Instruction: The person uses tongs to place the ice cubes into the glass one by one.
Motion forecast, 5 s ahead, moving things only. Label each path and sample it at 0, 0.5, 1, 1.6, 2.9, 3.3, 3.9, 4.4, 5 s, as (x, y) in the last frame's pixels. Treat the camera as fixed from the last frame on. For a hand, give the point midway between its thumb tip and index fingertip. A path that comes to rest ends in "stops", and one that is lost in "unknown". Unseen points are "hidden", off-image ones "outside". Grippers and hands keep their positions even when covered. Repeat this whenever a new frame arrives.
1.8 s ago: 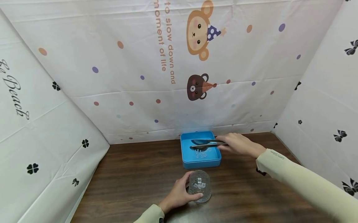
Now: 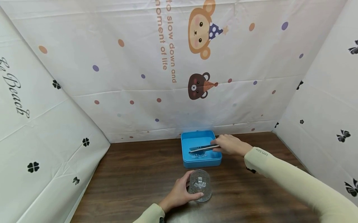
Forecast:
metal tongs: (205, 149) (205, 150) (205, 150) (205, 150) (211, 144) (213, 142) (214, 141) (215, 140) (216, 146)
clear ice cube: hidden hidden hidden (195, 155) (198, 149) (199, 147) (200, 144) (201, 144) (201, 151)
right hand: (214, 151) (215, 152) (215, 153) (215, 152) (221, 149) (223, 147) (225, 145) (226, 146) (227, 150)

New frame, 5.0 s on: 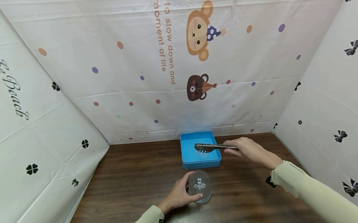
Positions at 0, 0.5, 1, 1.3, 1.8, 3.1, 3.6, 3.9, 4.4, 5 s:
metal tongs: (215, 147) (214, 157) (214, 163) (216, 166) (216, 166) (217, 147) (218, 141) (217, 139) (216, 138) (215, 142)
clear ice cube: (200, 152) (198, 161) (197, 168) (198, 171) (197, 178) hidden hidden hidden hidden hidden
right hand: (226, 151) (227, 163) (228, 169) (229, 171) (227, 170) (229, 150) (228, 143) (227, 142) (225, 142) (226, 147)

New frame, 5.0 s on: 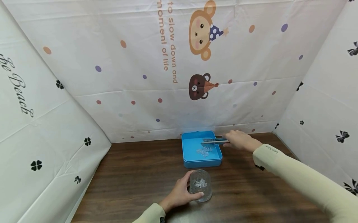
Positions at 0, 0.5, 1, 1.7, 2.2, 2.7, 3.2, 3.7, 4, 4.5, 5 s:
clear ice cube: hidden hidden (205, 148) (205, 147) (205, 147) (204, 145) (203, 143) (202, 141) (202, 141) (202, 141) (202, 146)

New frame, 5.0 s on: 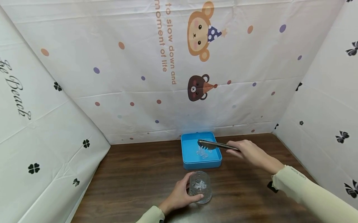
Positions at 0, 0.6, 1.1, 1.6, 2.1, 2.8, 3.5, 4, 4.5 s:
metal tongs: (219, 146) (221, 161) (222, 166) (222, 167) (222, 166) (217, 150) (213, 136) stops
clear ice cube: (201, 147) (201, 164) (200, 171) (202, 182) hidden hidden hidden hidden hidden
right hand: (229, 152) (233, 168) (233, 173) (232, 175) (232, 173) (229, 156) (224, 141) (221, 136) (221, 137)

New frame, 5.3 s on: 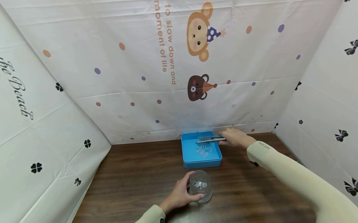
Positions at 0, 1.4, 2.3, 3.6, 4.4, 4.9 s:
clear ice cube: hidden hidden (203, 147) (202, 137) (202, 138) (202, 146)
right hand: (221, 142) (222, 144) (221, 144) (225, 139) (227, 142) (229, 149)

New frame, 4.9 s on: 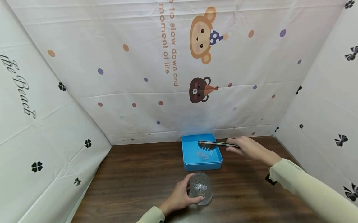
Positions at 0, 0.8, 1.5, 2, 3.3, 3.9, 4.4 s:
metal tongs: (218, 145) (219, 163) (219, 167) (219, 168) (216, 151) (216, 141) (216, 139)
clear ice cube: (203, 148) (201, 168) (201, 173) (199, 181) hidden hidden hidden
right hand: (229, 151) (234, 171) (234, 175) (232, 175) (227, 157) (226, 145) (227, 142)

